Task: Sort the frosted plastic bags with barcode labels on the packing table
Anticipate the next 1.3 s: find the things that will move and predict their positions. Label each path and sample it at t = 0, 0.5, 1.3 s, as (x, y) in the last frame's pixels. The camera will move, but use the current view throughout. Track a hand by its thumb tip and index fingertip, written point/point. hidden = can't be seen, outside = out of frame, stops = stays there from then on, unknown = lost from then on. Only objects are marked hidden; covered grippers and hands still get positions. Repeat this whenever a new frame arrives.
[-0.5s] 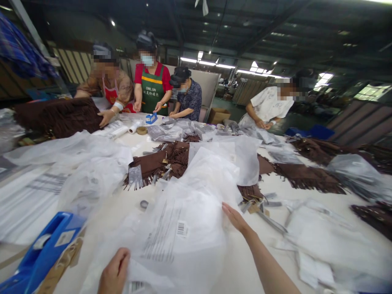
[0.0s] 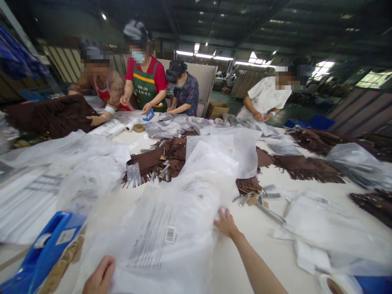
frosted plastic bag with barcode and printed text: (158, 237) (152, 245) (152, 268)
frosted plastic bag with barcode label: (204, 192) (217, 200) (217, 200)
left hand: (113, 264)/(114, 264) (102, 276)/(99, 274) outside/(165, 280)
right hand: (215, 221)/(219, 210) (239, 216)/(238, 213) (159, 270)/(163, 266)

